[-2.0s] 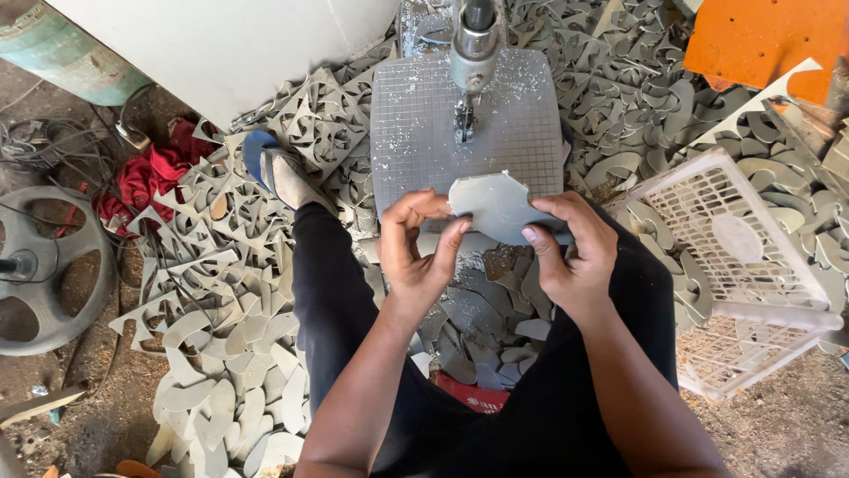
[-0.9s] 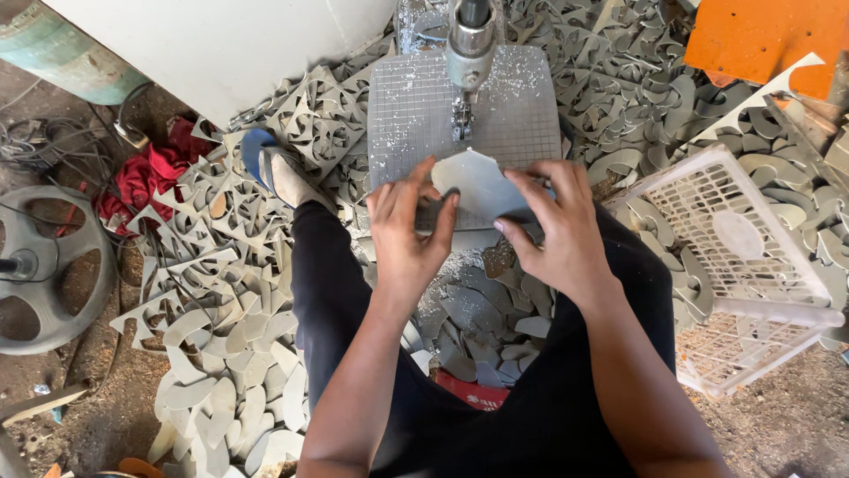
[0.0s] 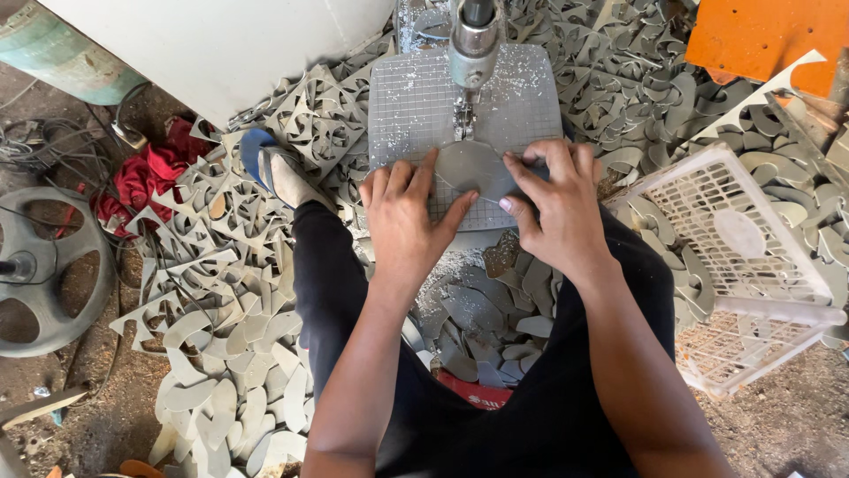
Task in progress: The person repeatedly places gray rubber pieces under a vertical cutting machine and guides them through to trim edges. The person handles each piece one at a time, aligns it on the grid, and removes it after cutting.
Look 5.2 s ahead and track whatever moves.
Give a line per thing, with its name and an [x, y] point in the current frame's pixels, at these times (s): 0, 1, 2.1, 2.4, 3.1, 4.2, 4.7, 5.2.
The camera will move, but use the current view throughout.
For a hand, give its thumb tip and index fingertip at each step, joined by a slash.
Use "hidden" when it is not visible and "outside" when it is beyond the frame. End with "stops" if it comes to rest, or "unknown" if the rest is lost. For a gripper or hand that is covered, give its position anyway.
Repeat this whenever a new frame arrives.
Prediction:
curved gray rubber piece: [483, 173] [482, 171] [481, 167] [482, 165] [480, 161] [480, 154] stops
left hand: [476, 198]/[432, 151] [475, 194]/[431, 148] [475, 191]/[430, 147] [475, 190]/[432, 145] [467, 181]/[431, 133] [473, 173]/[431, 114] [469, 171]/[437, 107] [465, 165]/[431, 121]
right hand: [508, 202]/[506, 166] [503, 199]/[507, 161] [502, 196]/[507, 158] [503, 194]/[505, 155] [498, 193]/[504, 152] [479, 187]/[502, 156] [473, 183]/[501, 155] [473, 178]/[499, 154]

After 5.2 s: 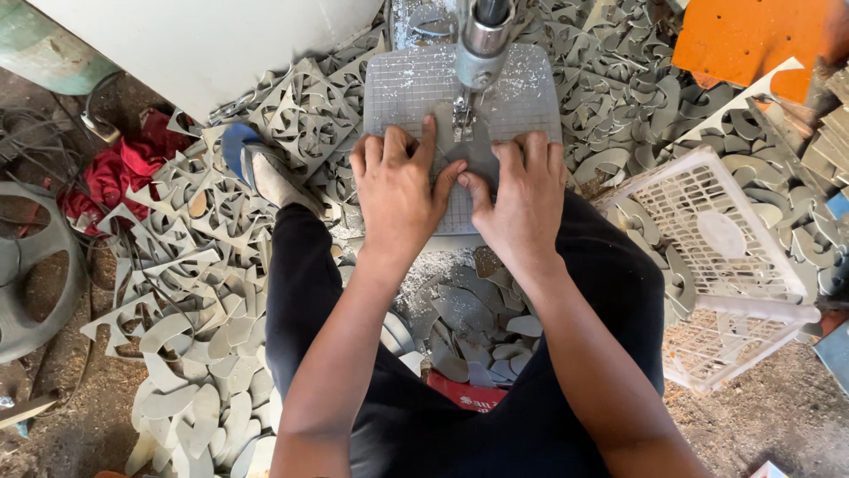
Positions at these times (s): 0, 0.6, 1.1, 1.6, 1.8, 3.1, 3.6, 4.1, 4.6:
curved gray rubber piece: [478, 154] [479, 161] [474, 156] [476, 152] [476, 151] [473, 157] [466, 162] [462, 160] [459, 154]
left hand: [461, 165]/[427, 119] [463, 161]/[426, 114] [480, 180]/[424, 118] [473, 177]/[429, 108] [466, 175]/[433, 103] [463, 169]/[438, 107] [475, 195]/[436, 124] [464, 191]/[439, 121] [453, 183]/[435, 123]
right hand: [468, 179]/[496, 154] [494, 203]/[514, 168] [490, 193]/[510, 168] [481, 190]/[503, 172] [471, 190]/[496, 175] [478, 213]/[500, 177] [480, 213]/[495, 178] [465, 215]/[502, 135] [453, 212]/[497, 131]

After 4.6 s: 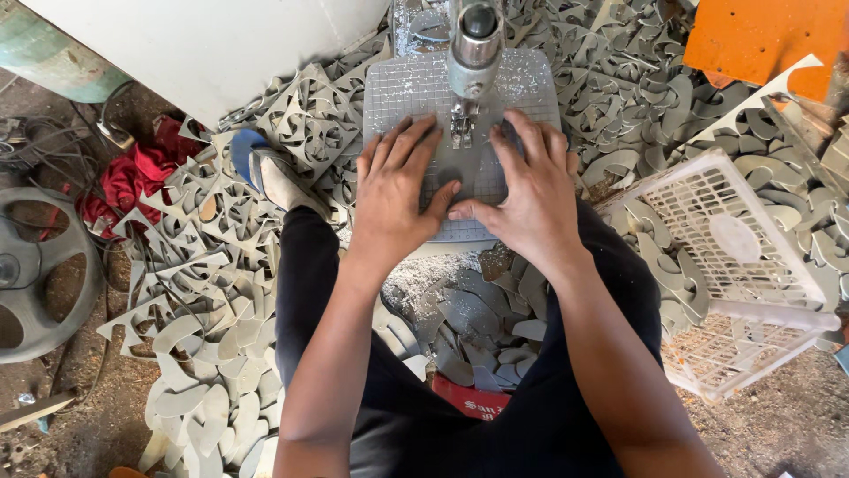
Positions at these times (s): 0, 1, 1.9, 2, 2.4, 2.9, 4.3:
curved gray rubber piece: [460, 159] [458, 154] [455, 146] [456, 145] [456, 139] [459, 132] [466, 126]
left hand: [455, 189]/[435, 129] [472, 203]/[437, 130] [450, 191]/[431, 128] [447, 190]/[429, 128] [440, 183]/[425, 125] [433, 176]/[421, 126] [425, 153]/[416, 126]
right hand: [455, 217]/[499, 136] [467, 217]/[503, 135] [474, 214]/[500, 141] [474, 214]/[499, 142] [478, 214]/[497, 148] [480, 215]/[496, 151] [479, 207]/[488, 158]

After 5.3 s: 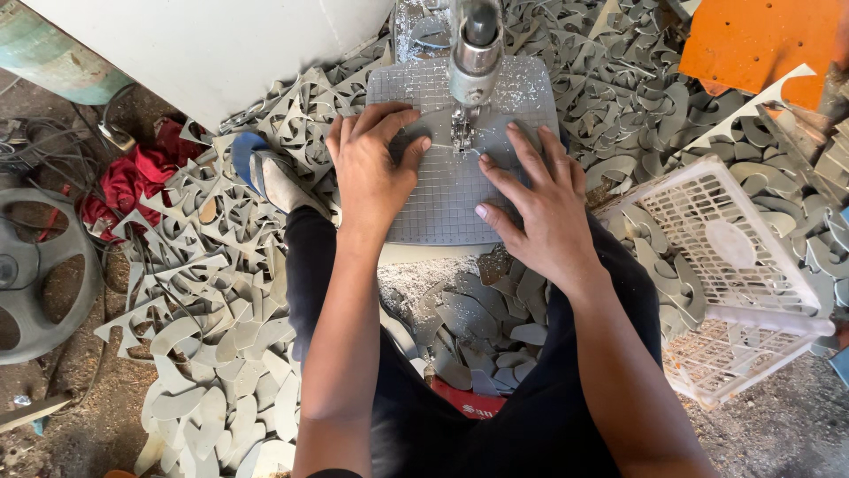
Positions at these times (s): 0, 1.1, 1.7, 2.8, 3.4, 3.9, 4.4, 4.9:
curved gray rubber piece: [475, 129] [424, 80] [434, 235] hidden hidden hidden hidden hidden
curved gray rubber piece: hidden hidden hidden hidden [440, 334] [460, 202] [485, 193] [486, 198]
left hand: [425, 144]/[415, 116] [394, 133]/[378, 128] [368, 240]/[360, 232] [440, 288]/[429, 256] [441, 320]/[419, 297] [449, 207]/[447, 213] [448, 215]/[429, 175] [455, 214]/[443, 163]
right hand: [480, 210]/[485, 168] [557, 156]/[601, 109] [498, 251]/[496, 211] [529, 164]/[527, 136] [528, 167]/[524, 144] [553, 141]/[549, 134] [551, 180]/[564, 171] [513, 231]/[513, 183]

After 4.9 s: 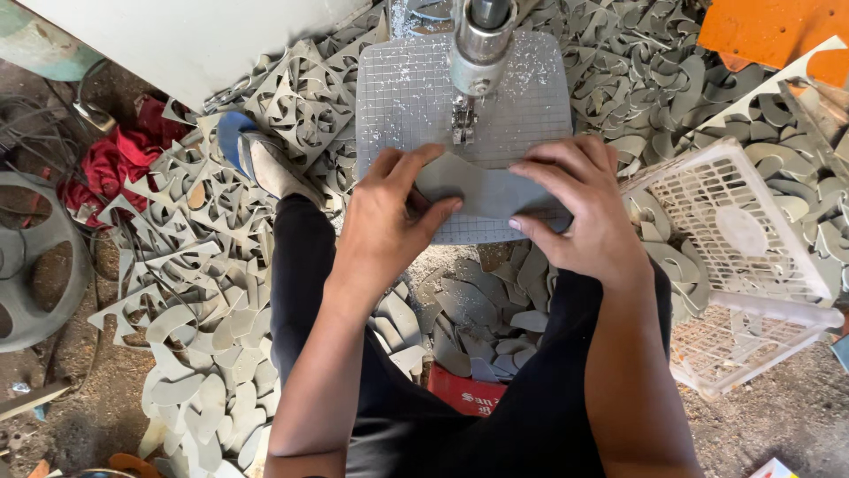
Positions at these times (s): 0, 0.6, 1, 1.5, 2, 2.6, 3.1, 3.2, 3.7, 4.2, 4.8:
curved gray rubber piece: [488, 190] [486, 180] [488, 176] [488, 176] [487, 174] [485, 173] [484, 174] [484, 173] [482, 172] [482, 169] [482, 165]
left hand: [454, 208]/[441, 153] [462, 201]/[442, 163] [461, 197]/[443, 160] [462, 196]/[444, 159] [461, 192]/[442, 155] [458, 191]/[442, 150] [456, 189]/[441, 145] [455, 186]/[441, 142] [469, 191]/[441, 134] [480, 189]/[439, 127] [471, 177]/[437, 114]
right hand: [516, 224]/[517, 173] [509, 215]/[514, 168] [505, 214]/[512, 164] [505, 213]/[511, 163] [505, 209]/[514, 162] [500, 206]/[514, 159] [493, 205]/[511, 158] [492, 203]/[511, 158] [486, 205]/[508, 160] [481, 199]/[509, 159] [477, 195]/[509, 157]

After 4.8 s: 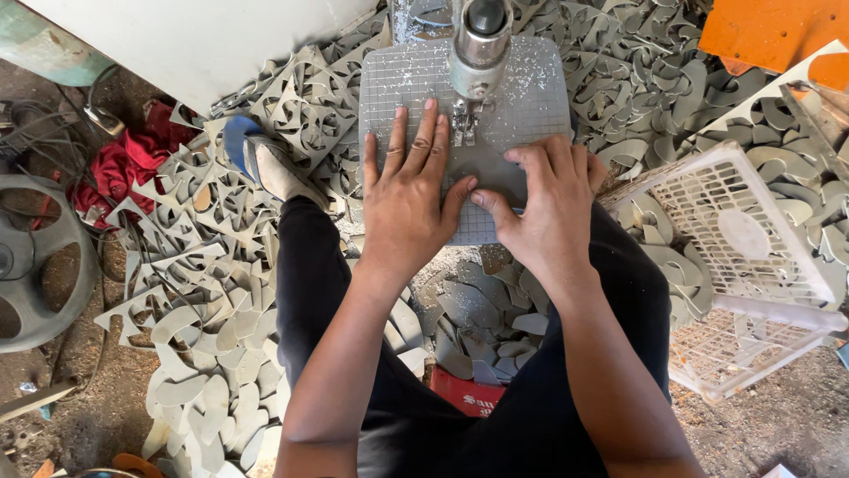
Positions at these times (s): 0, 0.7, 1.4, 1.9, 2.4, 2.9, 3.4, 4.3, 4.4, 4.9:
curved gray rubber piece: [483, 167] [481, 164] [481, 161] [480, 160] [477, 160] [473, 164] [470, 163] [464, 155] stops
left hand: [472, 179]/[439, 117] [464, 168]/[436, 103] [457, 158]/[444, 95] [457, 154]/[444, 93] [465, 171]/[437, 121] [498, 212]/[434, 114] [493, 209]/[437, 106] [468, 191]/[441, 102] [464, 191]/[442, 101] [455, 175]/[445, 105]
right hand: [478, 197]/[510, 159] [472, 192]/[508, 155] [467, 183]/[505, 155] [465, 181]/[502, 152] [461, 189]/[504, 154] [500, 227]/[505, 167] [487, 226]/[506, 165] [464, 229]/[510, 119] [463, 230]/[503, 124] [450, 213]/[501, 118]

